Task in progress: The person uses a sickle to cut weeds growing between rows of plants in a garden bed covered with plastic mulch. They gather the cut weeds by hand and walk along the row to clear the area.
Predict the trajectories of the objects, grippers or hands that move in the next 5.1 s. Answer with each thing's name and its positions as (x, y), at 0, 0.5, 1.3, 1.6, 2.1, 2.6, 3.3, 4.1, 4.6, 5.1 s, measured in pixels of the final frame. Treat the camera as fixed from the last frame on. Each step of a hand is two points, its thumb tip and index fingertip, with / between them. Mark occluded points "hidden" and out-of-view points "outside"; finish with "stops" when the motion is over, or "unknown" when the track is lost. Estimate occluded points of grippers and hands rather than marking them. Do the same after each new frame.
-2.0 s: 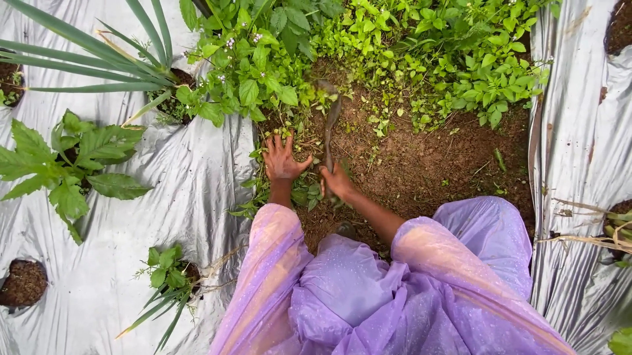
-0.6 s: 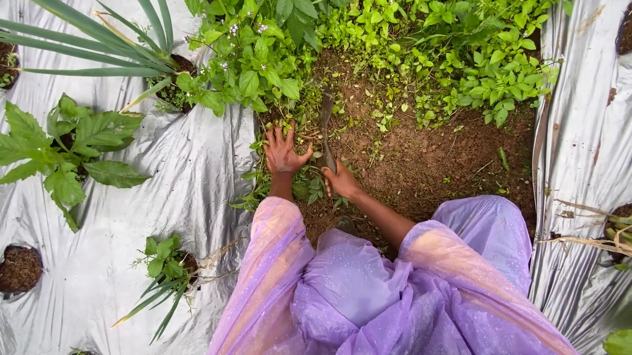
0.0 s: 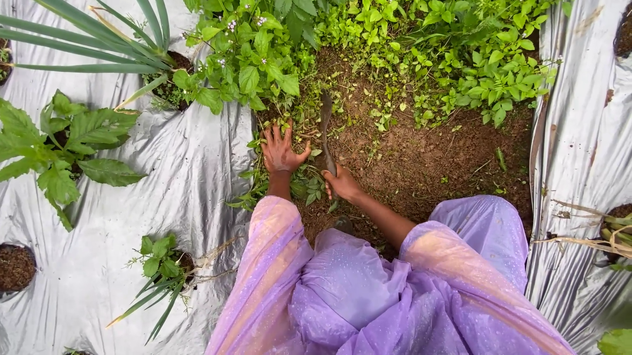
curved metal sickle: (324, 138) (356, 109) (340, 115) (323, 141) (344, 156) (337, 159) (363, 133) (330, 163) (378, 110) (327, 165)
right hand: (325, 172)/(326, 170) (334, 140)/(341, 136) (330, 149)/(331, 150) (328, 173)/(328, 168) (344, 192)/(355, 184) (350, 195)/(359, 176) (360, 178)/(368, 169) (340, 199)/(349, 187) (363, 150)/(366, 149) (340, 198)/(347, 185)

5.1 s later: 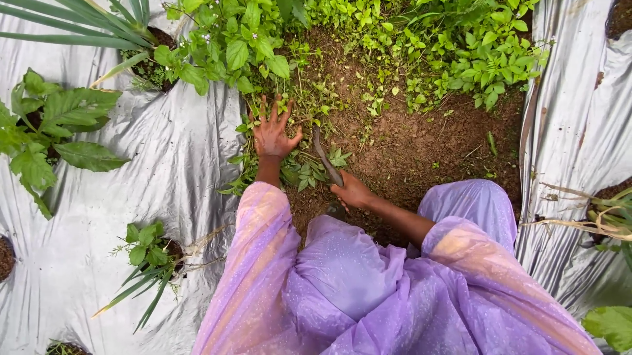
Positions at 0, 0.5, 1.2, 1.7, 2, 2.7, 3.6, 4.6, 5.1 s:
curved metal sickle: (320, 152) (369, 91) (305, 111) (343, 78) (319, 91) (356, 62) (311, 103) (308, 112) (308, 119)
bunch of cut green weeds: (282, 150) (282, 150) (282, 150) (282, 150) (282, 150) (282, 150) (267, 124) stops
left hand: (301, 128)/(291, 97) (299, 130)/(286, 102) (294, 129)/(275, 104) (297, 130)/(276, 106) (297, 132)/(276, 109) (296, 129)/(275, 106) (298, 125)/(278, 119) (296, 131)/(275, 117) (301, 126)/(279, 123)
right hand: (334, 184)/(341, 171) (340, 129)/(343, 125) (309, 147)/(310, 144) (321, 121)/(324, 116) (325, 136)/(329, 129) (332, 110)/(334, 103) (320, 145)/(320, 141) (314, 149)/(316, 140) (312, 156)/(313, 150)

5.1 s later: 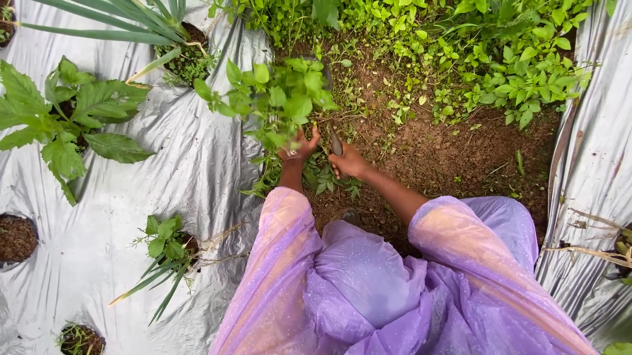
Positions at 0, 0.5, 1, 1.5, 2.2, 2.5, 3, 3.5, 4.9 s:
curved metal sickle: (330, 118) (334, 102) (388, 60) (357, 88) (364, 76) (332, 120) (336, 137) (360, 95) (376, 78)
bunch of cut green weeds: (286, 123) (288, 119) (291, 121) (291, 120) (290, 123) (292, 122) (296, 139) (291, 139) (291, 136)
left hand: (324, 125)/(300, 119) (319, 129)/(300, 114) (322, 127)/(300, 116) (300, 132)/(293, 111) (314, 111)/(296, 108) (315, 106)/(301, 99) (340, 96)/(301, 61) (322, 114)/(286, 92) (315, 120)/(294, 101)
right hand: (331, 156)/(332, 150) (335, 148)/(336, 135) (359, 109)/(362, 102) (352, 140)/(356, 131) (353, 132)/(359, 123) (342, 163)/(341, 150) (342, 176)/(346, 159) (356, 149)/(360, 143) (356, 126)/(355, 119)

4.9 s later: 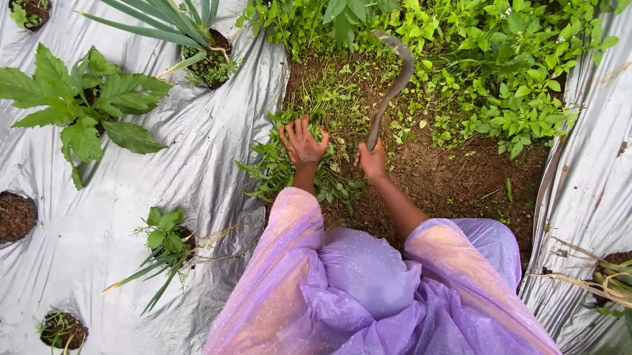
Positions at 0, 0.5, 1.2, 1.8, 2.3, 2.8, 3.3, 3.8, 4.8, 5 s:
curved metal sickle: (385, 102) (363, 128) (361, 109) (345, 132) (339, 165) (332, 136) (380, 88) (349, 137) (372, 130) (390, 120)
left hand: (324, 135)/(306, 115) (322, 133)/(303, 116) (322, 136)/(303, 121) (323, 135)/(301, 121) (318, 138)/(301, 127) (318, 143)/(304, 128) (318, 146)/(306, 130) (319, 147)/(306, 138) (329, 157)/(315, 119) (328, 158)/(314, 122)
right hand: (362, 144)/(362, 139) (360, 175)/(362, 166) (354, 158)/(359, 149) (352, 177)/(357, 166) (349, 201)/(350, 187) (345, 176)/(346, 160) (360, 143)/(366, 130) (358, 182)/(361, 168) (359, 179)/(366, 170) (363, 163)/(372, 153)

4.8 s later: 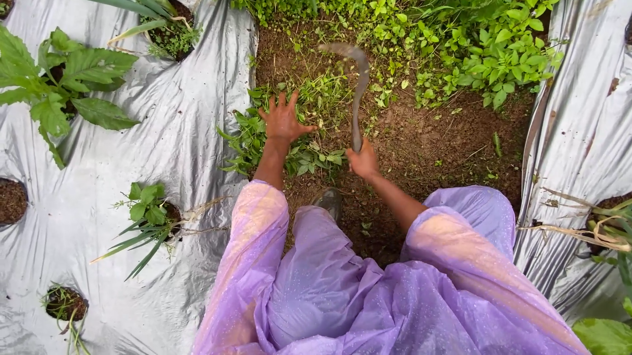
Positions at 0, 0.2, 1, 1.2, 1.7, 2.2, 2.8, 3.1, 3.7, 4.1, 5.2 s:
curved metal sickle: (357, 101) (375, 87) (373, 111) (327, 176) (352, 132) (356, 140) (353, 135) (347, 151) (337, 172) (332, 183) outside
bunch of cut green weeds: (284, 130) (284, 130) (286, 147) (286, 147) (288, 143) (291, 138) (294, 143) (294, 144) (296, 145) (299, 148) hidden
left hand: (314, 131)/(297, 93) (313, 131)/(296, 95) (317, 147)/(295, 115) (316, 146)/(291, 113) (311, 140)/(280, 102) (309, 128)/(282, 99) (310, 147)/(288, 114) (308, 152)/(282, 119) (316, 151)/(284, 122) (310, 142)/(281, 123) unknown
right hand: (348, 151)/(355, 142) (349, 134)/(359, 124) (351, 154)/(363, 145) (335, 203)/(335, 187) (353, 174)/(361, 160) (359, 171)/(369, 162) (358, 167)/(372, 154) (357, 182)/(365, 165) (340, 196)/(343, 178) (334, 198)/(331, 187) outside

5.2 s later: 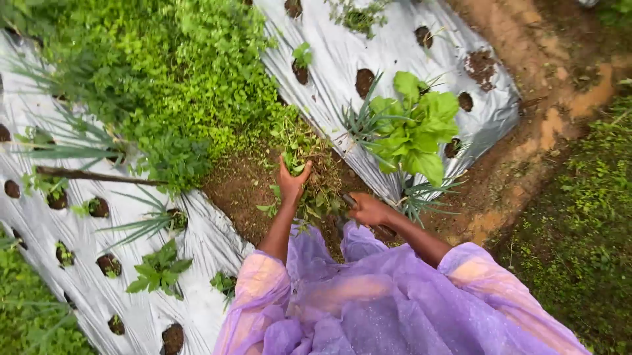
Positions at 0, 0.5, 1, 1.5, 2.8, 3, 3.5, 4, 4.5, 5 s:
curved metal sickle: (346, 197) (380, 214) (427, 266) (446, 243) (556, 102) (548, 79) (529, 46) outside outside outside
bunch of cut green weeds: (306, 170) (359, 167) (411, 235) (437, 218) (555, 74) (543, 53) (516, 26) outside outside outside
left hand: (312, 162)/(280, 156) (364, 164)/(335, 142) (414, 232)/(390, 215) (442, 213)/(416, 199) (563, 67)/(529, 65) (551, 43)/(516, 45) (522, 14)/(489, 25) outside outside outside
right hand: (351, 213)/(347, 209) (375, 235)/(376, 228) (427, 278)/(426, 274) (446, 254)/(442, 245) (559, 112)/(553, 104) (552, 86)/(544, 84) (536, 53)/(527, 48) outside outside outside

